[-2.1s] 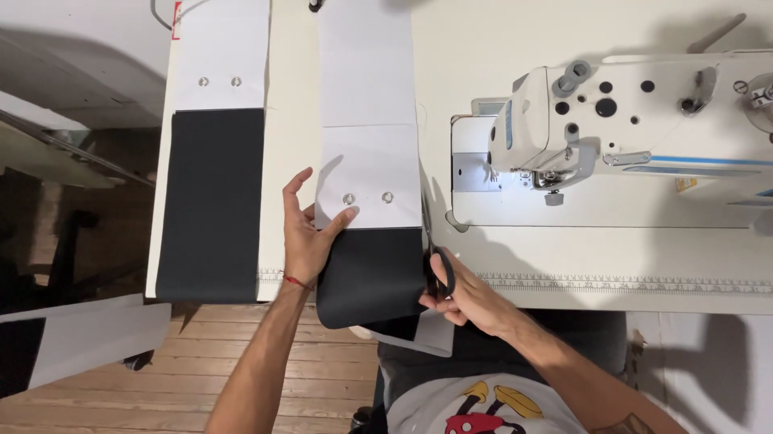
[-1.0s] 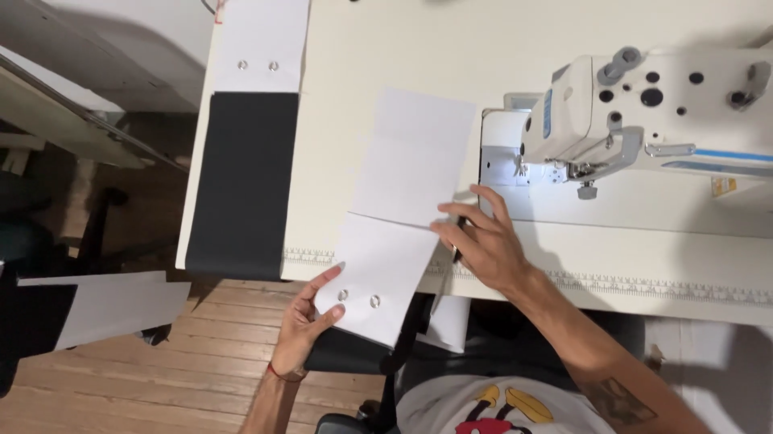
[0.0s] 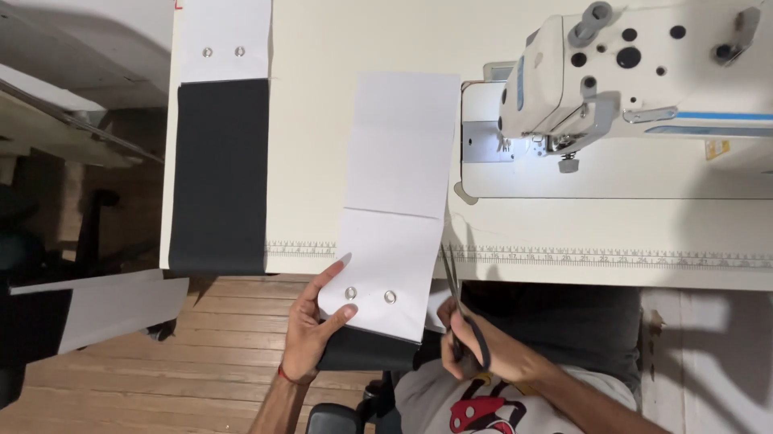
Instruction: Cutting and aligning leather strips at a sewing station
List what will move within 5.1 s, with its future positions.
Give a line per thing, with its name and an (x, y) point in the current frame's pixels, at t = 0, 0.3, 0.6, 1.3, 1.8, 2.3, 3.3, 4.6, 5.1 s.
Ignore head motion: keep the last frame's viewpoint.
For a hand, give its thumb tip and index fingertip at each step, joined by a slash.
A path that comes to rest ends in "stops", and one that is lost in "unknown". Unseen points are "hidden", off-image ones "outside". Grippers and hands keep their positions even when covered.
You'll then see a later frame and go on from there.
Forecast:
black-handled scissors: (460, 311) (450, 305) (448, 289) (523, 280) (700, 205) (721, 196) stops
black and white leather strip with eyelets: (380, 275) (379, 284) (378, 288) (378, 286) (371, 283) (322, 402) (436, 121) (448, 48) (452, 58)
left hand: (353, 309)/(341, 267) (351, 319)/(339, 274) (350, 323)/(338, 276) (350, 321)/(336, 274) (322, 328)/(325, 317) outside (421, 28)/outside (495, 153)/(475, 131) (493, 158)/(489, 153)
right hand: (452, 311)/(453, 349) (437, 289)/(422, 342) (441, 279)/(428, 318) (521, 270)/(501, 280) (685, 225)/(695, 201) outside/(467, 358) (501, 296)/(484, 291) (489, 291)/(497, 307) (493, 242)/(518, 192)

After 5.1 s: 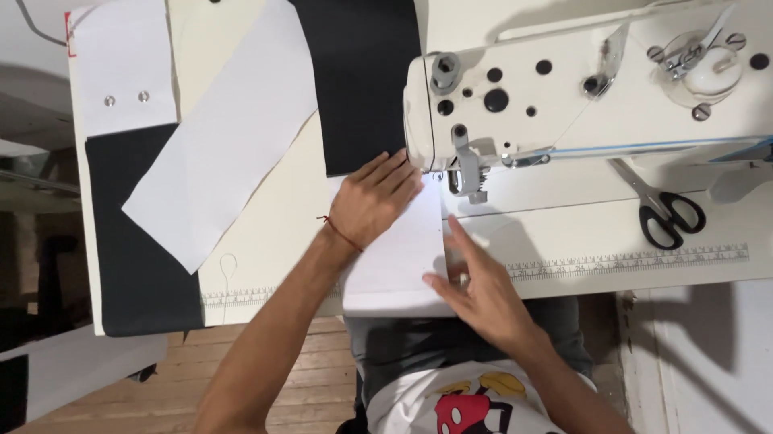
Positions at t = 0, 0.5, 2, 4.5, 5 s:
black and white leather strip with eyelets: (362, 84) (362, 89) (361, 92) (368, 115) (366, 114)
left hand: (423, 182)/(419, 176) (423, 197)/(426, 176) (419, 200)/(429, 176) stops
right hand: (426, 276)/(451, 216) (410, 273)/(425, 222) (416, 286)/(431, 238) unknown

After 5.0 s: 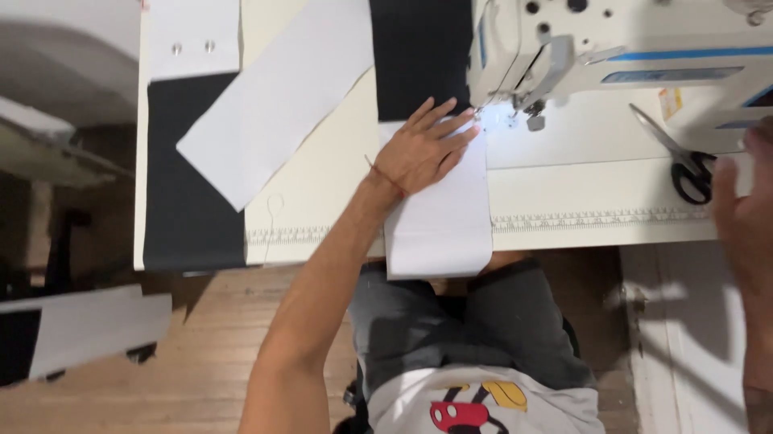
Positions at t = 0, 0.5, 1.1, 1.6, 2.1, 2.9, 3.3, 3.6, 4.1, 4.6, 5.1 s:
black and white leather strip with eyelets: (422, 66) (421, 66) (424, 67) (421, 71) (420, 64) (415, 55) (413, 49) (412, 44) (416, 37) (420, 35) (418, 24)
left hand: (464, 148)/(478, 130) (462, 151)/(477, 134) (464, 148)/(479, 129) (466, 149)/(481, 132) (470, 182)/(475, 130) (473, 165)/(463, 114) (473, 151)/(451, 119) (471, 143)/(472, 96) (474, 126)/(476, 84) (479, 154)/(478, 91) (475, 150)/(437, 108)
right hand: (729, 160)/(746, 133) (700, 179)/(724, 143) (588, 250)/(590, 240) (463, 272)/(462, 277) (464, 295)/(457, 289) (471, 297)/(460, 289) (472, 295)/(461, 286) (473, 291)/(462, 284) (470, 288)/(459, 286) (470, 282)/(457, 281) (468, 276)/(458, 281)

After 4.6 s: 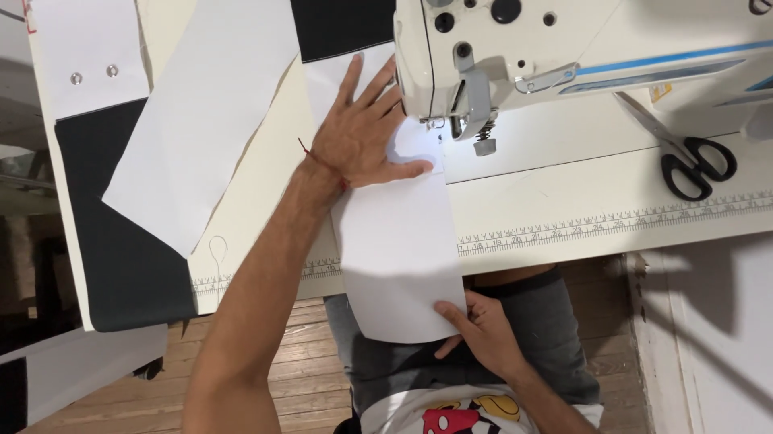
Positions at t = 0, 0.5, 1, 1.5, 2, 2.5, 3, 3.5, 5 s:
black-handled scissors: (678, 147) (678, 147) (678, 147) (678, 147) (678, 147) (678, 147) (678, 147) (678, 147) (449, 253)
black and white leather strip with eyelets: (343, 29) (339, 15) outside outside outside outside outside outside outside
left hand: (432, 166)/(423, 90) (430, 158)/(382, 111) (425, 146)/(374, 102) (419, 141)/(372, 86) (416, 128)/(416, 48) (434, 164)/(387, 128) (432, 163)/(389, 123) (429, 171)/(393, 122) (307, 136)/(285, 180)
right hand: (439, 305)/(427, 300) (436, 299)/(428, 302) (432, 294)/(431, 306) (431, 288)/(422, 301) (431, 283)/(419, 302) (587, 248)/(551, 272) (677, 147)/(705, 123) (700, 178)/(718, 159) (460, 271)/(427, 264)

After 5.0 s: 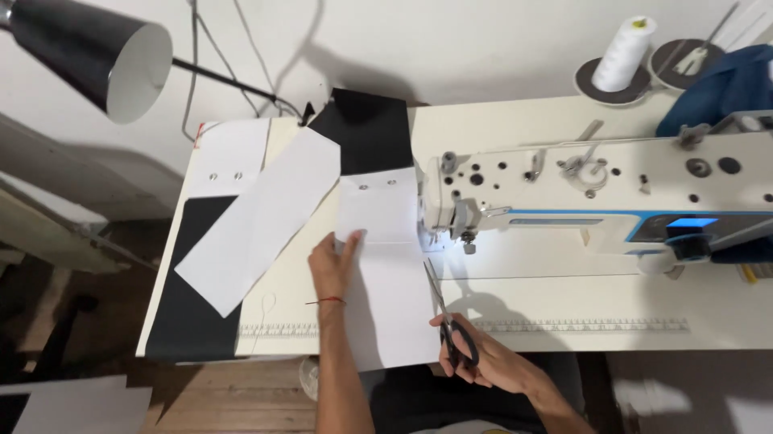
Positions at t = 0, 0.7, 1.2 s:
black-handled scissors: (447, 318) (390, 319) (420, 314)
black and white leather strip with eyelets: (374, 145) (330, 183) (339, 193)
left hand: (359, 231)/(337, 257) (307, 278)/(311, 279) (320, 300)/(325, 305)
right hand: (453, 330)/(430, 330) (387, 313)/(367, 337) (431, 305)/(403, 327)

